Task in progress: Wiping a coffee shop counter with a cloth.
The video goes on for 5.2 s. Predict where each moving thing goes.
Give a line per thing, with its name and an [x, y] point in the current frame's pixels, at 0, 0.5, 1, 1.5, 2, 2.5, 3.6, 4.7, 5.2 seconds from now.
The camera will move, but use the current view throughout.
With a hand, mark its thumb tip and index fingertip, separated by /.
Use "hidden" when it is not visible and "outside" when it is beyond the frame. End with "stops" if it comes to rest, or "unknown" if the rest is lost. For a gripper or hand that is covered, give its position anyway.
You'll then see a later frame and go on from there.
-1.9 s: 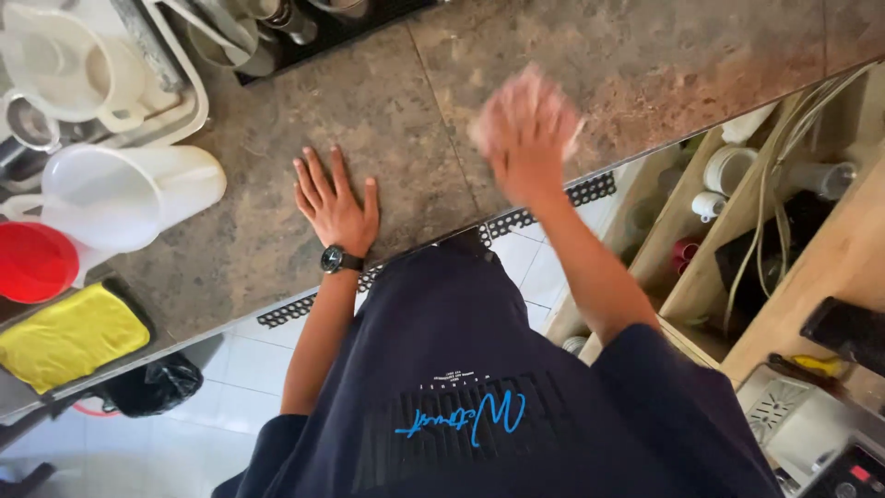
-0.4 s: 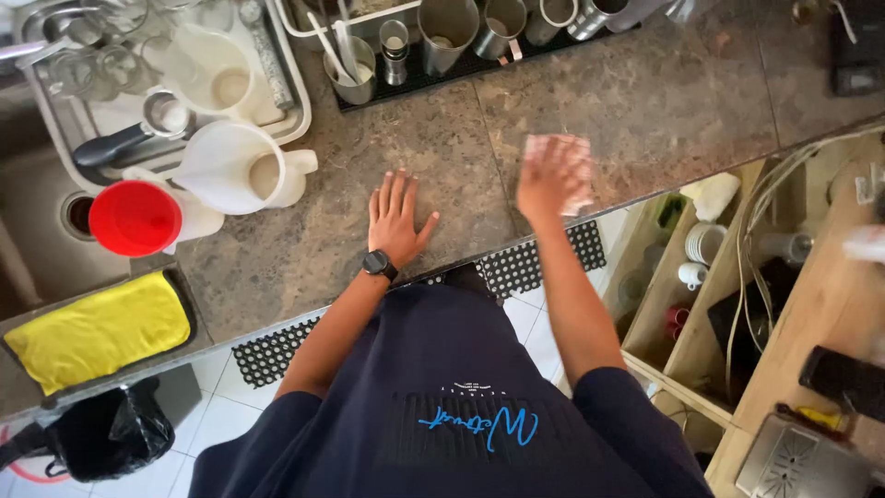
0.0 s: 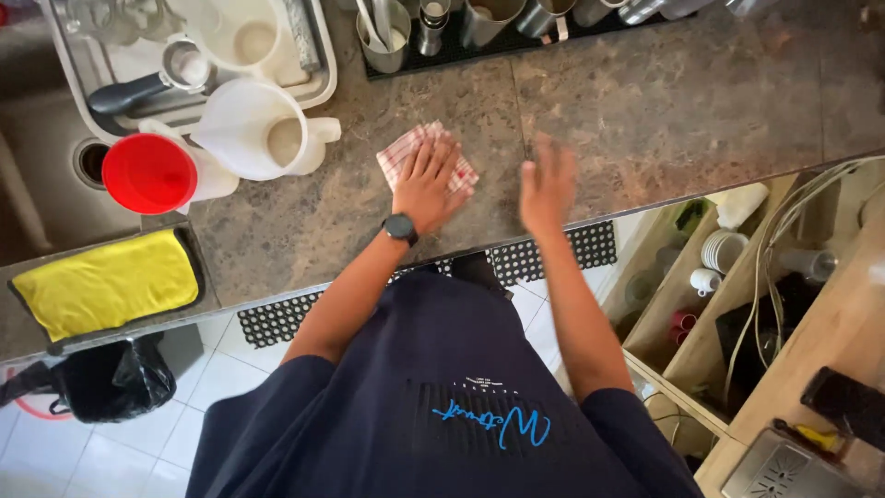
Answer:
red and white checked cloth: [427, 162] [437, 130] [436, 124] [455, 163] [526, 181] [621, 161] [663, 166] [656, 152] [658, 153]
left hand: [471, 192]/[457, 143] [483, 153]/[460, 103] [482, 144]/[453, 98] [495, 190]/[477, 143] [554, 202]/[553, 164] [476, 180]/[453, 140] [479, 171]/[464, 138] [472, 170]/[459, 136] [471, 170]/[460, 139]
right hand: [527, 161]/[541, 142] [551, 181]/[579, 155] [561, 183]/[588, 159] [567, 185]/[592, 159] [599, 195]/[600, 169] [587, 174]/[627, 148] [628, 168]/[665, 147] [628, 148]/[654, 123] [619, 152]/[654, 129]

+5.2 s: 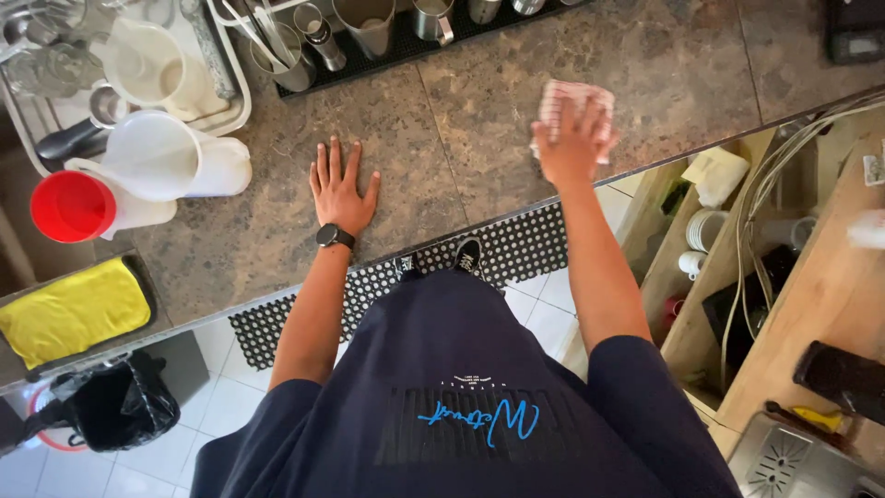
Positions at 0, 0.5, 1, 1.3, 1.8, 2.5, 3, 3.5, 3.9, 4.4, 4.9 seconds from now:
red and white checked cloth: [575, 120] [568, 142] [525, 168] [501, 125] [548, 148] [575, 158] [526, 178] [483, 178] [537, 153] [348, 221] [384, 129]
left hand: [377, 171]/[359, 142] [378, 171]/[360, 139] [382, 176]/[363, 143] [377, 171]/[357, 138] [377, 177]/[358, 145] [385, 175]/[367, 143] [383, 177]/[362, 146] [379, 181]/[361, 151] [393, 342]/[385, 326] outside [309, 233]/[279, 218]
right hand: [535, 126]/[568, 96] [544, 152]/[570, 122] [504, 185]/[500, 156] [471, 146]/[471, 105] [520, 150]/[524, 117] [554, 158]/[560, 122] [497, 192]/[495, 157] [456, 192]/[452, 156] [509, 147]/[529, 116] [332, 254]/[309, 228] [362, 138]/[353, 99]

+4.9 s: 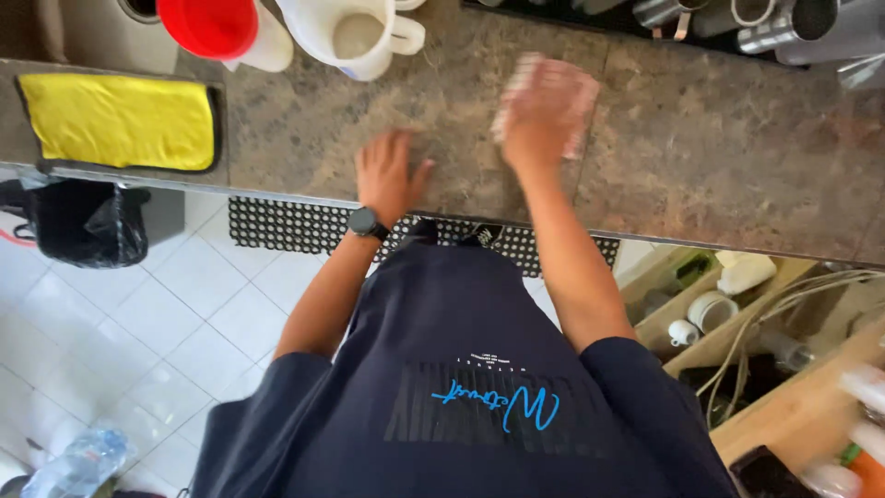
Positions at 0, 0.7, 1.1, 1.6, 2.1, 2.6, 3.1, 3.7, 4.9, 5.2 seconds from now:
red and white checked cloth: [546, 105] [450, 100] [453, 109] [643, 146] [570, 186] [749, 217] [722, 217] [723, 217] [763, 206] [690, 204]
left hand: [429, 162]/[412, 132] [383, 136]/[356, 110] [382, 136]/[356, 108] [393, 140]/[369, 109] [445, 155]/[437, 117] [586, 156]/[586, 100] [612, 183]/[614, 138] [612, 179]/[616, 139] [628, 165]/[628, 124] [634, 164]/[636, 123]
right hand: [519, 101]/[540, 60] [419, 112]/[412, 75] [414, 136]/[415, 91] [620, 129]/[651, 105] [534, 192]/[544, 161] [724, 195]/[761, 177] [694, 208]/[718, 179] [680, 211]/[712, 182] [743, 170]/[798, 165] [656, 207]/[674, 172]

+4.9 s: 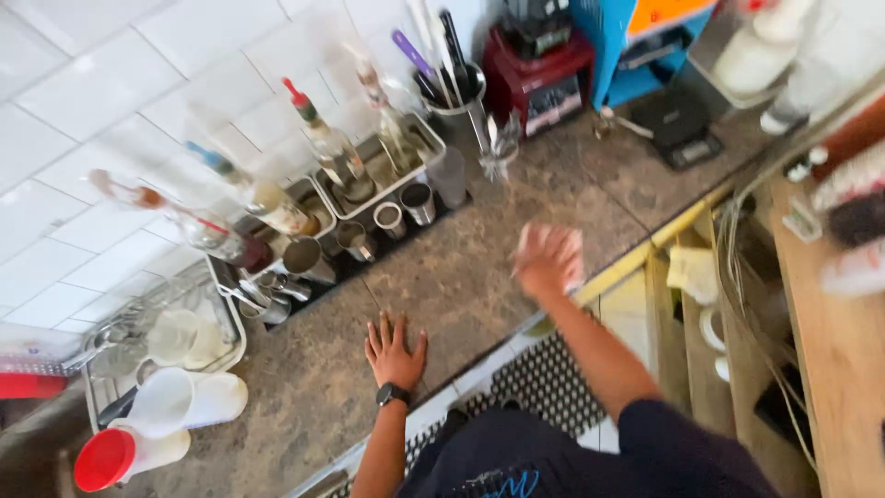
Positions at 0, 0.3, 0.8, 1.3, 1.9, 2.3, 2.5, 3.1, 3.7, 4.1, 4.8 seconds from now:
red and white checked cloth: [550, 257] [486, 319] [517, 287] [546, 268] [549, 279] [507, 299] [539, 267] [523, 267] [518, 269] [545, 273] [509, 280]
left hand: [426, 335]/[404, 316] [426, 333]/[405, 312] [426, 347]/[407, 327] [423, 354]/[405, 334] stops
right hand: [513, 255]/[536, 223] [474, 336]/[462, 307] [500, 289]/[500, 260] [531, 269]/[538, 244] [537, 281]/[543, 257] [497, 317]/[491, 292] [519, 265]/[532, 241] [503, 272]/[512, 240] [496, 277]/[502, 246] [526, 277]/[529, 249] [492, 285]/[495, 256]

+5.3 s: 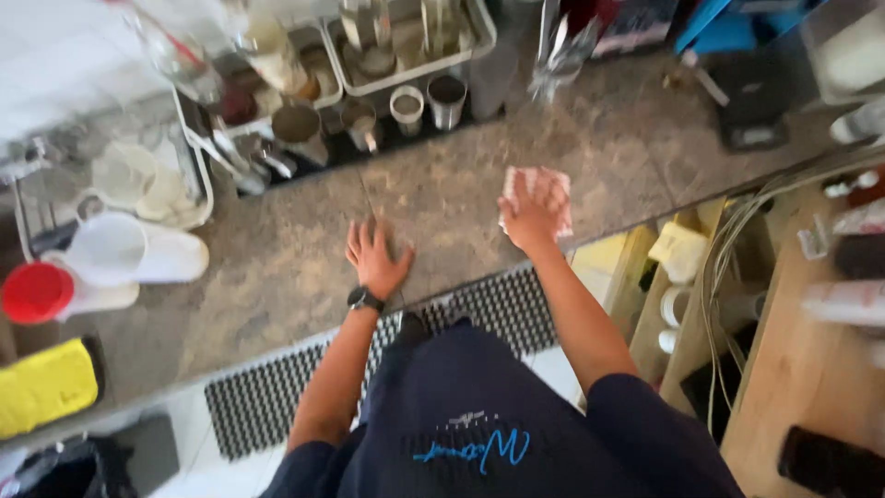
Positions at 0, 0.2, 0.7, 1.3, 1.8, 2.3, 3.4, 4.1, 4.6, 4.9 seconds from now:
red and white checked cloth: [536, 201] [524, 226] [490, 221] [519, 200] [532, 210] [532, 210] [486, 227] [540, 223] [512, 235] [564, 187]
left hand: [412, 247]/[386, 222] [428, 250]/[428, 249] [475, 428]/[490, 458] [477, 216]/[460, 196] [387, 236]/[368, 210] [385, 240]/[367, 213] [378, 231]/[364, 211] [381, 233]/[365, 207] stops
right hand: [503, 201]/[520, 176] [500, 238]/[496, 207] [467, 239]/[470, 208] [496, 224]/[495, 190] [481, 247]/[506, 202] [566, 371]/[558, 372] [467, 249]/[463, 219] [523, 236]/[516, 206] [489, 254]/[486, 220] [536, 195]/[550, 164]

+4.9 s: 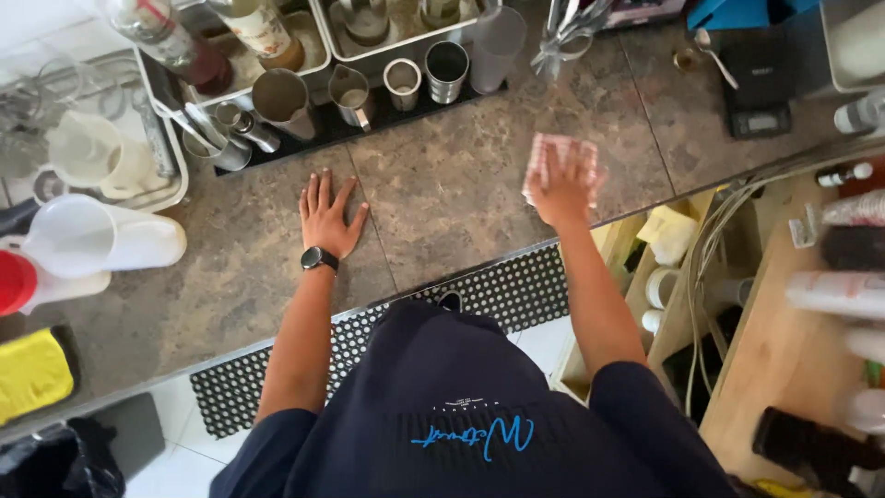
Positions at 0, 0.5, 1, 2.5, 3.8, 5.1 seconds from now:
red and white checked cloth: [561, 170] [572, 177] [551, 179] [459, 222] [459, 229] [471, 229]
right hand: [533, 177]/[549, 145] [543, 181]/[563, 151] [525, 185]/[539, 154] [434, 240]/[437, 204] [429, 246]/[436, 209] [439, 248]/[446, 211]

